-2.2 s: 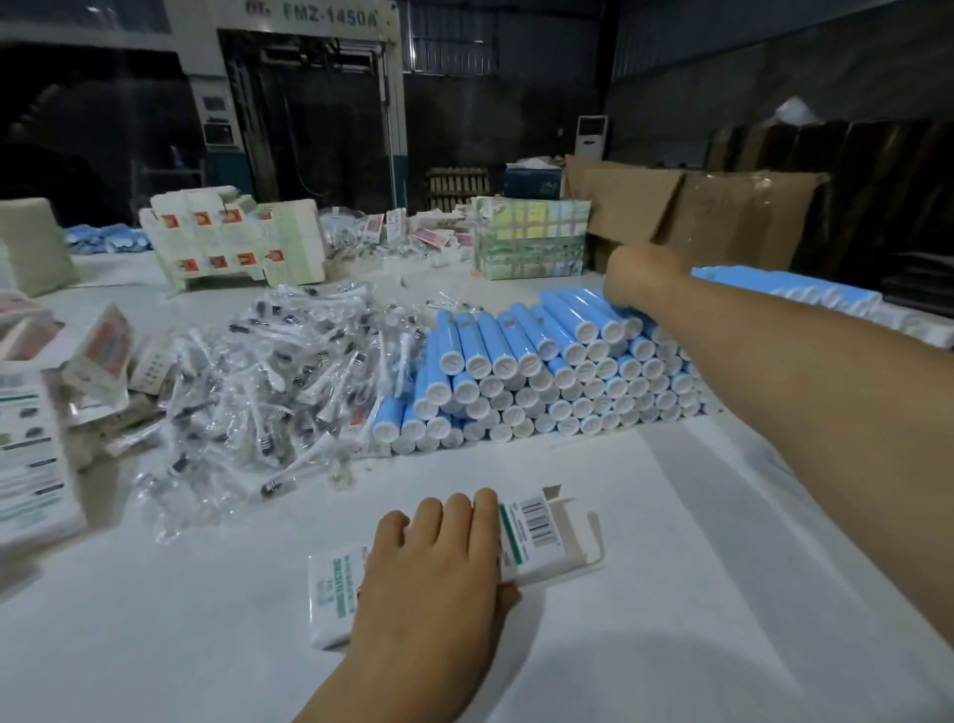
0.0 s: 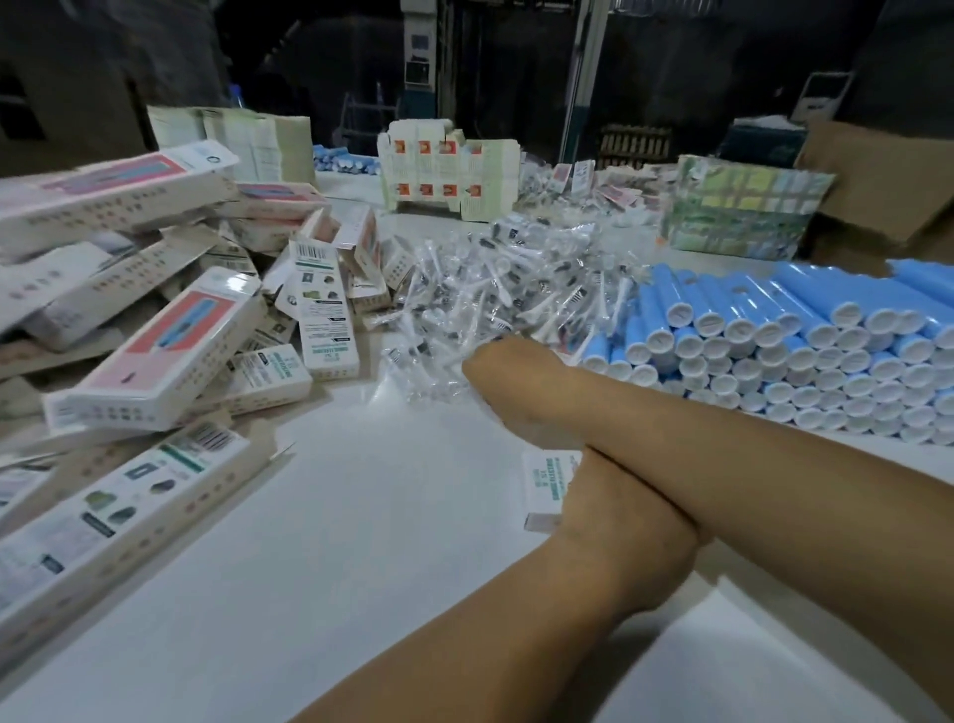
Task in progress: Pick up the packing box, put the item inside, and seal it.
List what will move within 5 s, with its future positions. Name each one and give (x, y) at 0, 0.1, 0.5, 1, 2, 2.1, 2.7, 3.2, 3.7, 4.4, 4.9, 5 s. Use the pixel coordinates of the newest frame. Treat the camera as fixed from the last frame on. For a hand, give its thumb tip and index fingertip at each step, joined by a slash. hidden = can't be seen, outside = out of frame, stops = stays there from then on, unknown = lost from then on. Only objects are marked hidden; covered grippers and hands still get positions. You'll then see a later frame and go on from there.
white and pink toothbrush box: hidden (604, 489) (633, 476) (649, 475) (639, 466) (640, 470) (644, 486) (654, 469) (659, 481) stops
plastic-wrapped brush head: hidden (475, 357) (857, 412) hidden hidden hidden hidden hidden hidden hidden hidden hidden
right hand: (503, 378)/(494, 387) (501, 357)/(491, 364) (888, 378)/(926, 347) (775, 425)/(767, 439) (760, 469)/(776, 412) (761, 460)/(791, 400) (754, 466)/(759, 474) (803, 432)/(748, 434) (774, 463)/(764, 427) (804, 456)/(777, 421) (783, 473)/(766, 425) (776, 471)/(771, 415)

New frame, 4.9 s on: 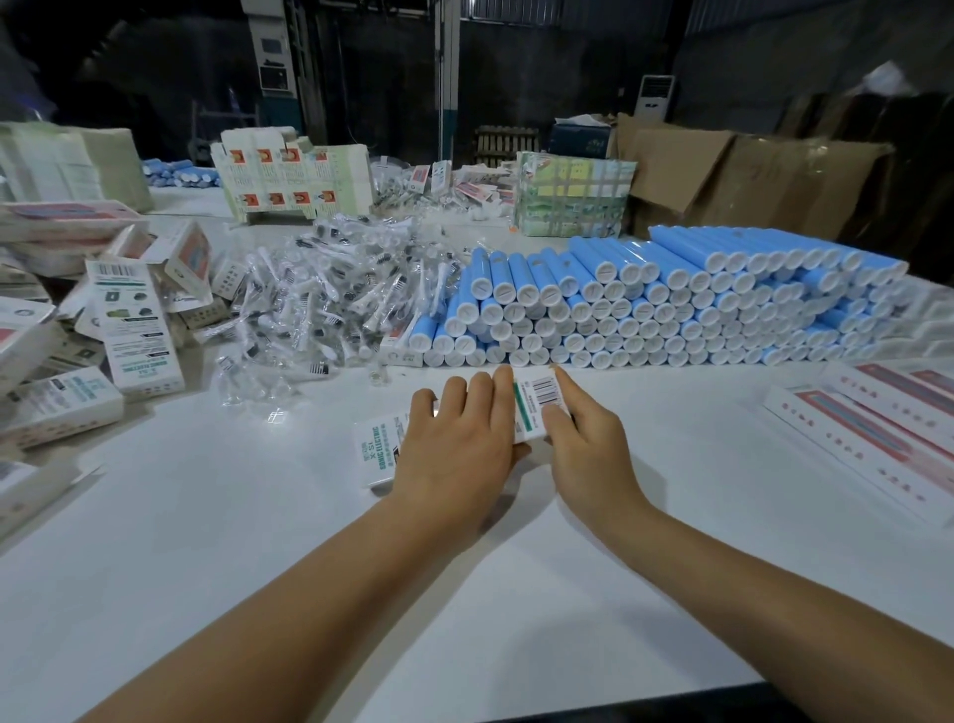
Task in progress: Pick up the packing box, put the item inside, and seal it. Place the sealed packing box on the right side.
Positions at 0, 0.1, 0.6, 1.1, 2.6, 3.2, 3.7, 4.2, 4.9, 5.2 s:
white and pink toothbrush box: (462, 429) (462, 428) (445, 424) (441, 379) outside hidden hidden hidden hidden hidden
white and pink toothbrush box: (22, 341) (22, 341) (22, 341) (22, 341) (22, 341) (22, 341) (22, 341) (124, 344) (215, 346) (433, 413)
left hand: (519, 441)/(482, 366) (524, 431)/(488, 353) (509, 421)/(475, 341) (402, 318)/(447, 327) (451, 389)/(496, 405) (525, 452)/(540, 472) (521, 445)/(520, 464) unknown
right hand: (551, 402)/(542, 367) (544, 401)/(543, 359) (534, 407)/(524, 374) (515, 393)/(508, 373) outside (626, 368)/(607, 368) (534, 459)/(518, 468) unknown

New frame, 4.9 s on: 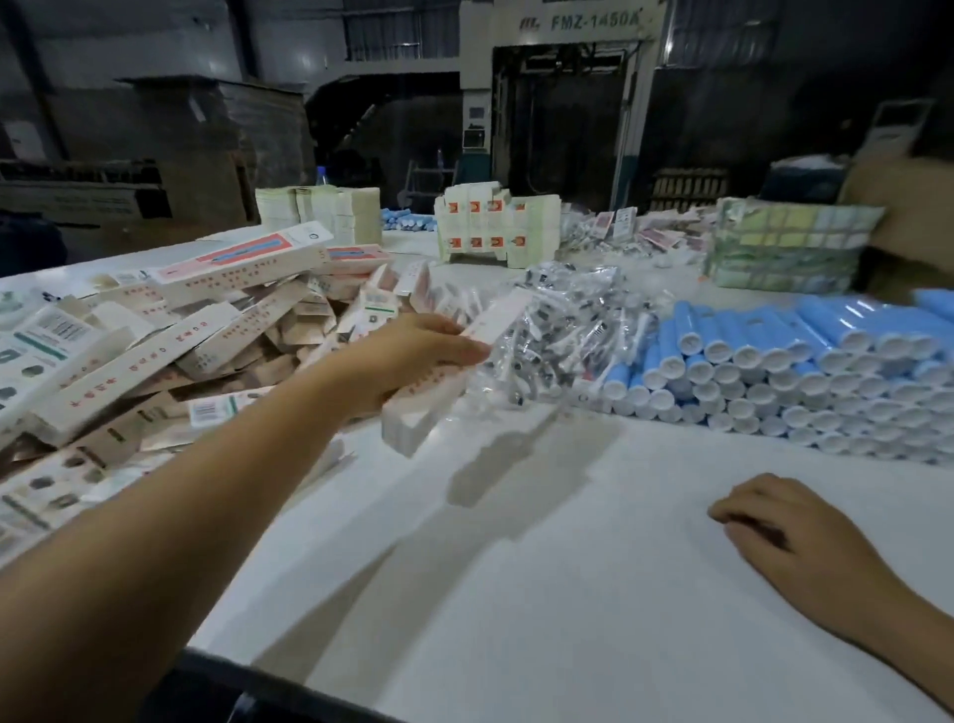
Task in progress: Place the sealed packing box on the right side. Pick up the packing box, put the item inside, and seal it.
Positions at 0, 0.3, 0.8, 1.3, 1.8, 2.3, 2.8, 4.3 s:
white and pink toothbrush box: (455, 370) (659, 469) (691, 557) (685, 504) (670, 513) (665, 505) (667, 489) (599, 487)
blue toothbrush handle: hidden hidden hidden hidden hidden (950, 335) (901, 412) hidden
left hand: (484, 352)/(477, 349) (668, 435)/(717, 464) (693, 514)/(737, 530) (775, 542)/(710, 436) (726, 574)/(697, 489) (724, 584)/(694, 506) (737, 496)/(697, 425) (689, 516)/(676, 472)
right hand: (721, 528)/(703, 524) (783, 462)/(748, 466) (776, 489)/(773, 494) (783, 479)/(769, 477) (938, 303)/(918, 325) outside (912, 385)/outside (526, 339)/(494, 312)

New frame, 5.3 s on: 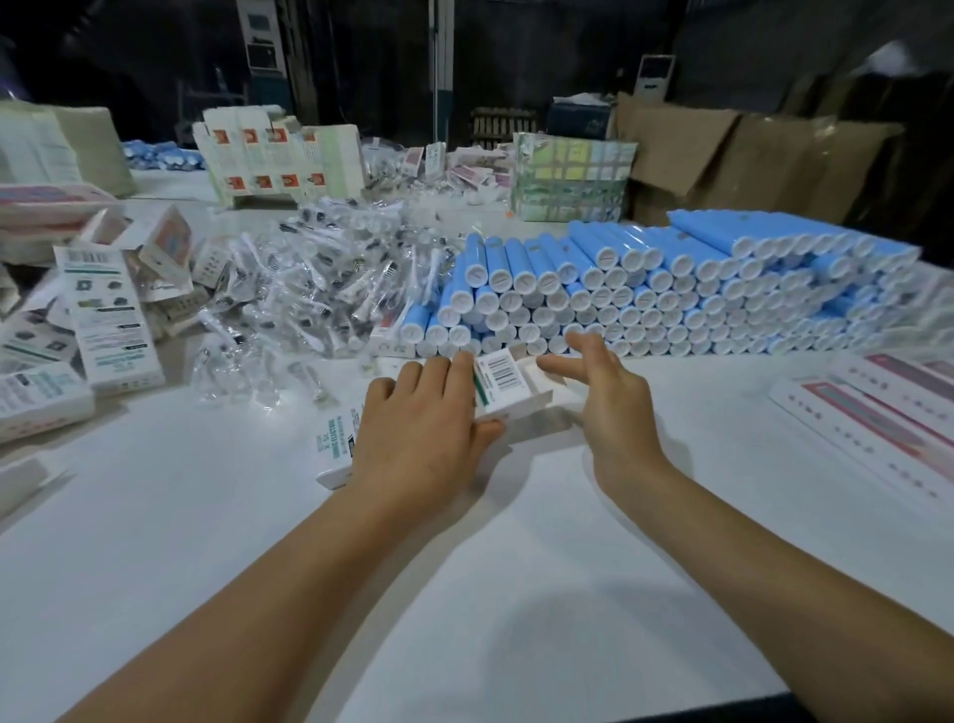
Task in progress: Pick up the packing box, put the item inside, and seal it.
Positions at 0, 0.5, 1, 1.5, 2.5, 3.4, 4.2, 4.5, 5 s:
white and pink toothbrush box: (428, 417) (417, 413) (428, 422) (428, 433) (446, 425) (452, 425) (435, 423) stops
left hand: (498, 409)/(460, 342) (488, 401)/(448, 338) (506, 427)/(465, 356) (502, 442)/(462, 377) (511, 416)/(471, 365) (512, 438)/(476, 365) (499, 416)/(455, 354) (508, 425)/(457, 354) (527, 423)/(476, 342)
right hand: (585, 332)/(553, 341) (540, 373)/(523, 371) (513, 387)/(535, 337) (521, 393)/(509, 382) (524, 382)/(520, 350) (549, 380)/(530, 337) (524, 390)/(513, 354) (525, 383)/(520, 345) (530, 377)/(520, 345)

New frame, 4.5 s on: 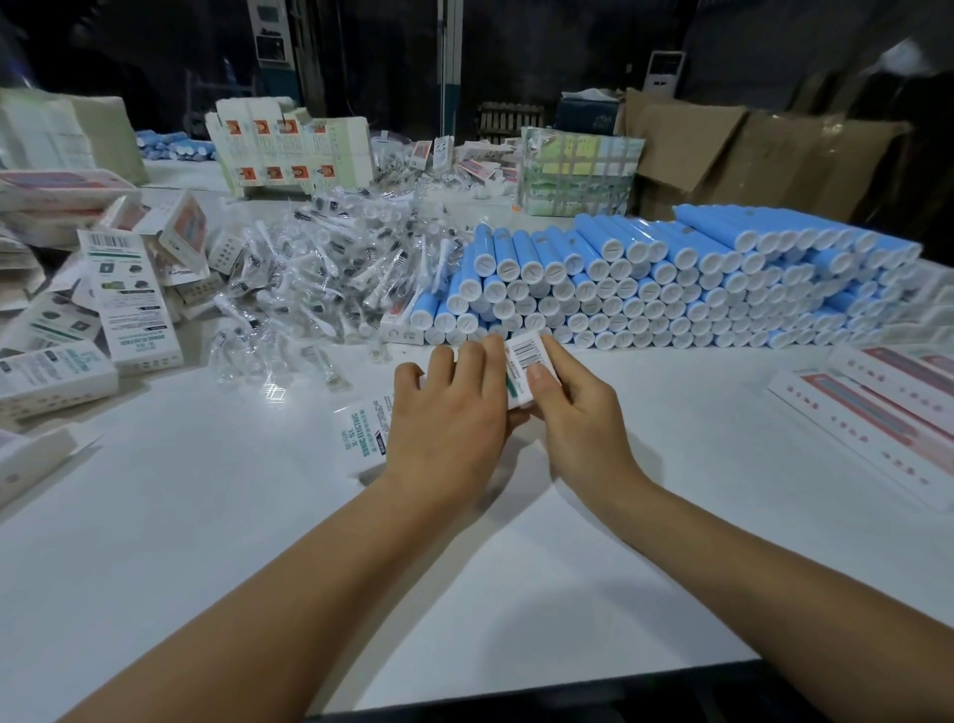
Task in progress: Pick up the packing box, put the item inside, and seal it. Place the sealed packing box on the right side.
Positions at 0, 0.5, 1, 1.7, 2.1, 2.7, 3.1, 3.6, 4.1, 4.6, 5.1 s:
white and pink toothbrush box: (446, 404) (447, 410) (417, 368) (455, 373) (856, 312) outside hidden hidden hidden hidden hidden
white and pink toothbrush box: (52, 380) (52, 380) (52, 380) (52, 380) (52, 380) (52, 380) (52, 380) (52, 380) outside outside (376, 370)
left hand: (513, 408)/(467, 338) (533, 405)/(485, 327) (364, 289)/(410, 304) (401, 336)/(438, 346) unknown
right hand: (531, 367)/(527, 331) (536, 362)/(527, 331) (532, 364)/(514, 348) (498, 408)/(484, 349) (880, 336)/(885, 292) outside (652, 314)/(629, 315) (516, 434)/(501, 441) (513, 430)/(487, 429) (508, 427)/(484, 425) (489, 408)/(473, 399)

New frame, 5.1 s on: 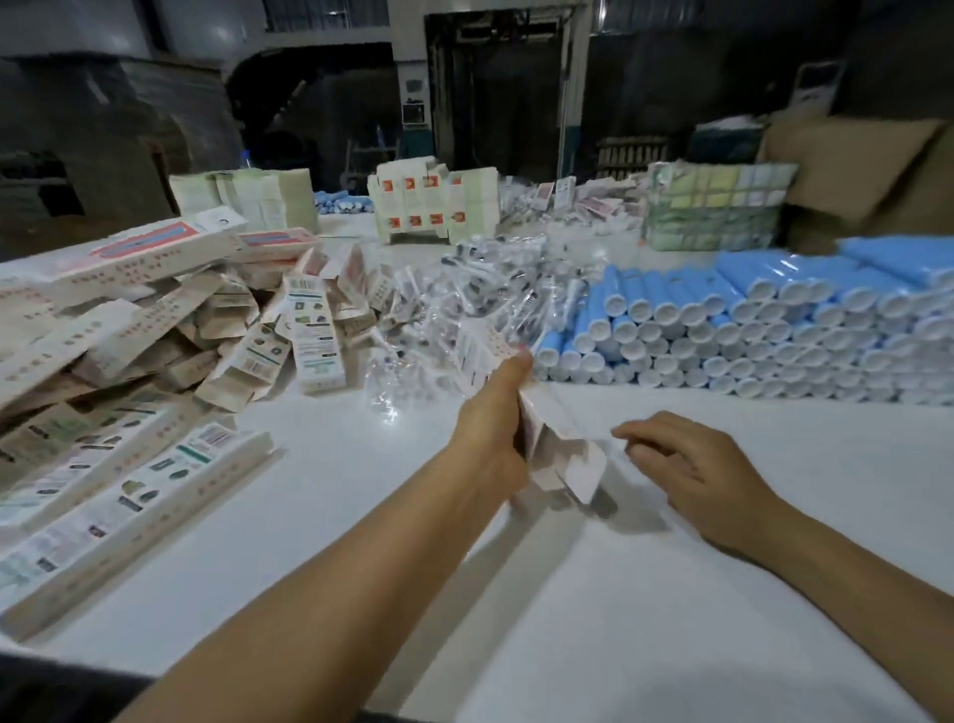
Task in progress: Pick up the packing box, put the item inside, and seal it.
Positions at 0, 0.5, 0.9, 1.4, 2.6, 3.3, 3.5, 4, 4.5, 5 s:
white and pink toothbrush box: (522, 405) (580, 385) (625, 428) (630, 465) (637, 448) (605, 459) (594, 458) (602, 451) (636, 441) (625, 427)
plastic-wrapped brush head: (460, 396) (460, 396) (460, 396) (460, 396) (460, 396) (460, 396) (469, 394) (579, 304) (750, 411) hidden
left hand: (542, 355)/(554, 380) (584, 359)/(571, 378) (691, 501)/(661, 374) (650, 523)/(628, 457) (684, 455)/(644, 401) (661, 467)/(634, 412) (660, 477)/(641, 447) (653, 458)/(635, 413) (683, 454)/(644, 394) (670, 429)/(624, 372)
right hand: (623, 451)/(606, 440) (647, 430)/(623, 398) (718, 467)/(672, 443) (855, 249)/(841, 253) (812, 384)/(894, 356) (570, 333)/(565, 343) (473, 392)/(445, 393) (581, 288)/(577, 258) (786, 391)/(802, 394) (793, 407)/(779, 406)

